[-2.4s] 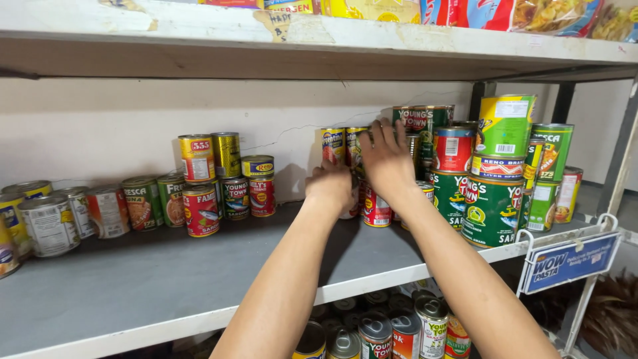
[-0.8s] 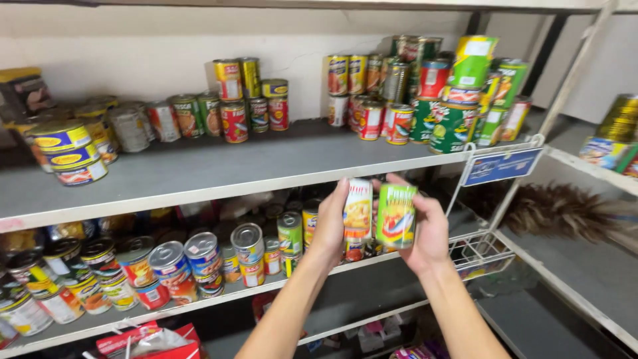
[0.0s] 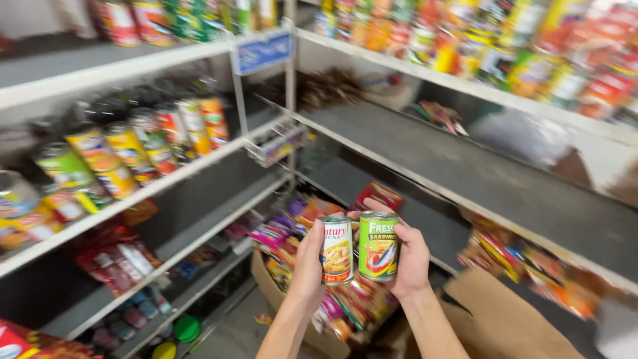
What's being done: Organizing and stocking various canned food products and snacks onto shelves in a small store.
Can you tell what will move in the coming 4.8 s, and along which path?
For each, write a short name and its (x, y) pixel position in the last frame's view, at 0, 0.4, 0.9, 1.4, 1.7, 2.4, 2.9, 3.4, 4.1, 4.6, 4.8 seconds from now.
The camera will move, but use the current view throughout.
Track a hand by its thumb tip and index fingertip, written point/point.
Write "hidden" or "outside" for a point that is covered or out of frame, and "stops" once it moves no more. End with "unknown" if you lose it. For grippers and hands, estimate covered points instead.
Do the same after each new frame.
white Century tuna can: (336, 250) outside outside outside outside outside outside outside outside outside outside
green Fresca sardines can: (378, 245) outside outside outside outside outside outside outside outside outside outside
left hand: (317, 225)/(343, 222) (465, 317)/(492, 320) outside outside outside outside (615, 276)/(615, 282) (635, 269)/(629, 266) outside/(634, 267) outside outside
right hand: (397, 226)/(367, 203) outside/(532, 324) outside outside outside outside outside outside outside outside outside

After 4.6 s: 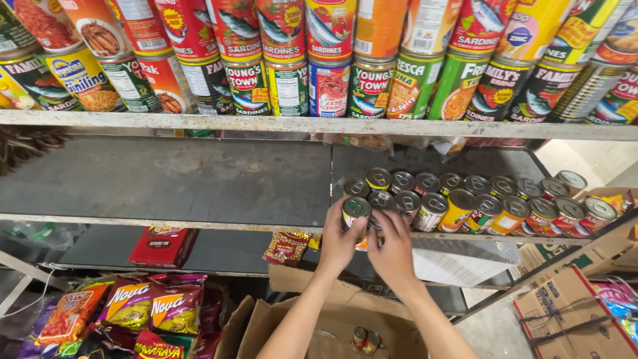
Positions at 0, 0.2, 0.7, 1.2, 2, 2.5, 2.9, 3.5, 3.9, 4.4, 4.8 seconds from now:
white Century tuna can: (356, 219) (359, 217) (358, 206) (357, 205) (358, 210) (358, 210) hidden hidden hidden hidden hidden
left hand: (364, 218)/(349, 196) (364, 216)/(349, 194) (365, 214)/(341, 185) (365, 216)/(343, 180) (343, 251)/(317, 219) outside/(226, 358) outside outside unknown
right hand: (372, 229)/(372, 212) (368, 242)/(373, 217) (354, 257)/(358, 226) (352, 260)/(356, 230) (347, 320)/(352, 293) (289, 356)/(280, 342) outside outside outside unknown

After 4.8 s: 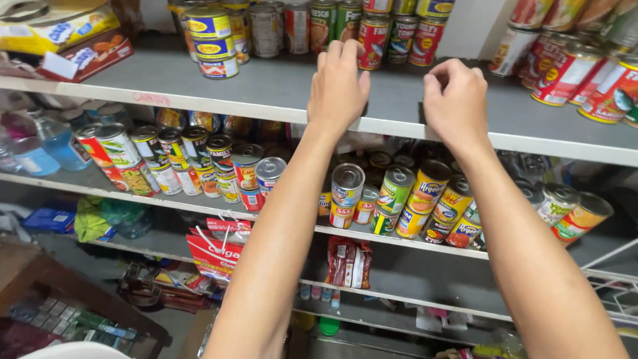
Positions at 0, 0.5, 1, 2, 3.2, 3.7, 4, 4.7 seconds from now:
red Family's sardines can: (373, 43) (373, 43) (373, 43) (373, 43) (355, 30) (356, 27) (357, 26) (337, 40)
yellow and red 555 can: (377, 6) (377, 6) (377, 6) (377, 6) outside outside outside outside
left hand: (367, 72)/(361, 51) (376, 85)/(367, 58) (369, 87)/(373, 48) (350, 54)/(353, 4) (336, 46)/outside (339, 41)/outside (349, 40)/outside (347, 13)/outside
right hand: (428, 78)/(432, 79) (425, 72)/(429, 73) (407, 73)/(418, 65) (377, 4)/outside outside outside outside outside

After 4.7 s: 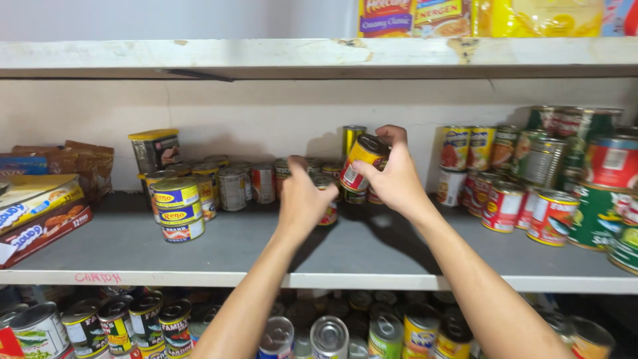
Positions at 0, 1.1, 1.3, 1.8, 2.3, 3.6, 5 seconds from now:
red Family's sardines can: (325, 200) outside outside outside outside hidden hidden
yellow and red 555 can: (363, 164) outside outside outside hidden hidden hidden
left hand: (334, 184)/(302, 163) outside outside outside outside unknown
right hand: (356, 165)/(381, 134) outside outside outside outside unknown

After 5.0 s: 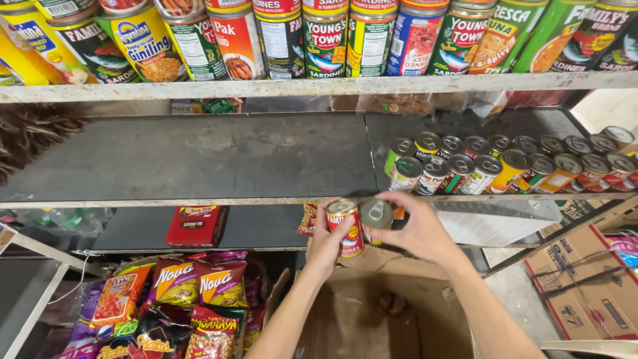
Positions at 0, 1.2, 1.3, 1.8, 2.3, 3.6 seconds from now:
red Family's sardines can: (345, 228) (362, 186) (361, 187) (374, 183) (375, 180) (376, 173)
yellow and red 555 can: (376, 220) (378, 164) (374, 160) (376, 152) stops
left hand: (351, 216)/(342, 200) (376, 196)/(360, 167) (375, 193)/(360, 166) (386, 188)/(370, 160) (386, 189)/(361, 158) (374, 192)/(364, 157)
right hand: (374, 234)/(377, 200) (390, 180)/(380, 155) (389, 179)/(380, 158) (402, 203)/(395, 187) (387, 218)/(383, 195) (379, 226)/(379, 191)

